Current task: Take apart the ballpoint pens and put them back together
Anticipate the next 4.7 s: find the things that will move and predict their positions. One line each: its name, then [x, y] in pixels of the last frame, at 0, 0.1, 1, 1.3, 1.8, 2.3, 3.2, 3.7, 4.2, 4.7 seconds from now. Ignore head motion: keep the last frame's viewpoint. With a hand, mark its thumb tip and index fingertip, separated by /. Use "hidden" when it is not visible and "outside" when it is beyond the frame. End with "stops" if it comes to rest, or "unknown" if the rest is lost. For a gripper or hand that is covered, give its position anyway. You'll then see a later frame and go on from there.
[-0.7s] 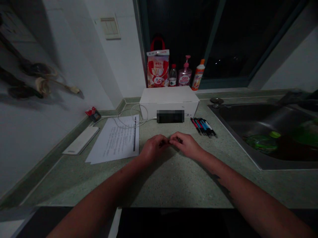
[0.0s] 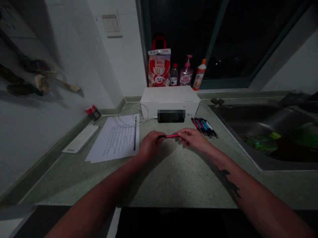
red pen barrel: [172, 136] [171, 136] [172, 139] [173, 140] [175, 140] [182, 131] [176, 136] [173, 139] [172, 136] [178, 131]
black pen grip section with tip: [162, 137] [162, 136] [162, 139] [163, 139] [163, 139] [160, 135] [169, 152] stops
thin white ink refill: hidden hidden hidden hidden hidden [171, 135] [180, 154] stops
left hand: [163, 139]/[165, 137] [162, 138]/[164, 136] [164, 140]/[166, 139] [165, 140]/[166, 140] [166, 140]/[166, 140] [160, 136]/[162, 134] [170, 140]/[169, 142] [167, 139]/[166, 139] [165, 139]/[166, 137] [164, 142]/[168, 143]
right hand: [177, 134]/[177, 135] [176, 136]/[174, 137] [175, 138]/[173, 143] [174, 139]/[172, 140] [172, 141]/[170, 143] [182, 133]/[180, 133] [171, 142]/[168, 142] [172, 142]/[169, 139] [175, 138]/[172, 136] [178, 134]/[177, 133]

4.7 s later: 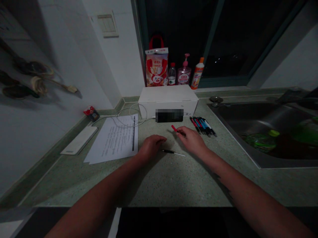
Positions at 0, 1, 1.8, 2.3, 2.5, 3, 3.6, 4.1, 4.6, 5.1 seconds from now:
red pen barrel: [176, 130] [172, 139] stops
black pen grip section with tip: [168, 151] [167, 150] [163, 144] [155, 138] [157, 139] [153, 138] [157, 139] [163, 139] [169, 138] [170, 138]
thin white ink refill: [179, 154] [177, 153] [171, 140] [172, 137] [172, 137] [173, 141] [172, 150] stops
left hand: [163, 142]/[167, 142] [169, 153]/[171, 151] [163, 146]/[169, 141] [158, 139]/[160, 139] [161, 140]/[162, 138] [157, 137]/[158, 139] [161, 139]/[162, 137] [169, 142]/[172, 137] [164, 141]/[165, 141] [162, 140]/[164, 141]
right hand: [177, 134]/[175, 133] [173, 146]/[175, 149] [175, 140]/[172, 141] [179, 137]/[175, 139] [178, 138]/[174, 139] [182, 140]/[179, 142] [173, 144]/[170, 142] [169, 146]/[166, 144] [174, 135]/[174, 138] [171, 140]/[168, 139]

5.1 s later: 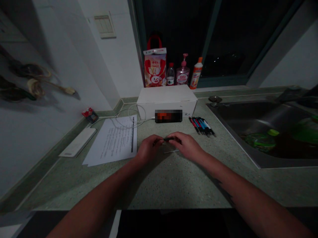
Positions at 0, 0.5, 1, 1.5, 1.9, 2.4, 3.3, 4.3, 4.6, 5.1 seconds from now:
black pen grip section with tip: [169, 139] [168, 141] [171, 142] [169, 142] [172, 151] [171, 158] [171, 146] [170, 141] stops
left hand: [162, 141]/[163, 142] [163, 142]/[164, 142] [164, 143]/[164, 142] [165, 144]/[165, 143] [160, 142]/[162, 141] [153, 143]/[158, 144] [164, 145]/[166, 144] [163, 143]/[164, 142] stops
right hand: [170, 141]/[168, 140] [170, 141]/[169, 144] [168, 145]/[166, 141] [168, 144]/[165, 144] [170, 155]/[167, 152] [169, 154]/[168, 153] [172, 148]/[170, 147] [169, 145]/[168, 140] [169, 144]/[168, 141] [170, 142]/[168, 143]

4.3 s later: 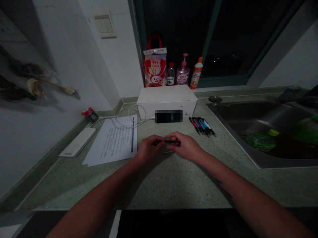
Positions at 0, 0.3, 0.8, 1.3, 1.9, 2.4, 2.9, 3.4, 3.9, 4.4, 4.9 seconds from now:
black pen grip section with tip: [170, 141] [170, 141] [168, 141] [169, 142] [170, 146] [174, 158] stops
thin white ink refill: [169, 152] [169, 152] [169, 152] [169, 152] [169, 152] [170, 152] [169, 145] [168, 143] [169, 141] [169, 138] [170, 143]
left hand: [163, 143]/[165, 142] [163, 143]/[165, 142] [163, 142]/[165, 141] [163, 142]/[165, 141] [165, 146]/[167, 146] [163, 147]/[164, 146] [159, 144]/[161, 144] [156, 141]/[157, 142] [155, 139]/[157, 142] [159, 140]/[162, 140] [164, 145]/[168, 145]
right hand: [169, 145]/[168, 140] [169, 144]/[168, 141] [170, 142]/[169, 143] [170, 145]/[168, 142] [170, 141]/[171, 145] [176, 150]/[175, 153] [177, 145]/[176, 147] [176, 144]/[175, 146] [176, 143]/[175, 144] [175, 138]/[171, 139] [171, 145]/[167, 145]

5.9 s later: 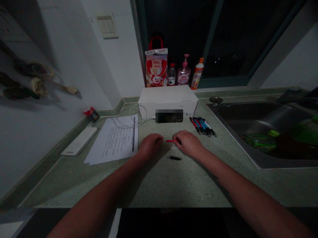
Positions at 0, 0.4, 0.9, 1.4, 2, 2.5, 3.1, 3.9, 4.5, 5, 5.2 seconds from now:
red pen barrel: [171, 141] [170, 141] [170, 140] [177, 134] [186, 127] [182, 129] [174, 138] [180, 134] [178, 136] [172, 141] [172, 141]
black pen grip section with tip: [175, 158] [175, 158] [175, 158] [175, 158] [175, 158] [175, 158] [175, 158] [161, 139] stops
thin white ink refill: [173, 148] [173, 148] [173, 148] [173, 148] [172, 138] [169, 130] [167, 138] [172, 133] [170, 137] hidden hidden
left hand: [161, 141]/[163, 141] [161, 140]/[163, 141] [163, 140]/[163, 141] [168, 149]/[168, 145] [161, 141]/[164, 141] [158, 137]/[162, 135] [162, 140]/[167, 136] [161, 142]/[164, 137] [161, 142]/[166, 138] [164, 144]/[168, 142] [164, 143]/[167, 142]
right hand: [175, 141]/[174, 142] [173, 142]/[173, 142] [173, 141]/[171, 141] [176, 137]/[174, 134] [187, 130]/[185, 126] [183, 131]/[180, 128] [176, 138]/[173, 138] [179, 135]/[177, 134] [178, 137]/[176, 137] [172, 143]/[168, 141] [173, 143]/[170, 142]

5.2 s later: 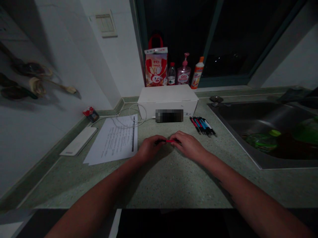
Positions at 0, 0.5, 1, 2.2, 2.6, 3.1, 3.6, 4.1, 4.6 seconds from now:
red pen barrel: [171, 141] [172, 141] [172, 141] [174, 138] [174, 139] [174, 139] [178, 131] [186, 131] [179, 130]
black pen grip section with tip: [161, 141] [162, 142] [163, 141] [164, 137] [163, 139] [164, 139] [168, 138] [185, 142] hidden
left hand: [164, 143]/[167, 142] [163, 143]/[167, 142] [163, 143]/[167, 142] [161, 138]/[160, 136] [162, 139]/[162, 139] [161, 140]/[162, 140] [164, 143]/[163, 141] [165, 144]/[167, 143] [167, 146]/[168, 145]
right hand: [173, 143]/[170, 142] [170, 143]/[169, 143] [171, 141]/[169, 144] [172, 139]/[172, 140] [172, 140]/[171, 140] [173, 140]/[171, 142] [178, 127]/[179, 128] [185, 123]/[186, 119] [176, 132]/[173, 128]

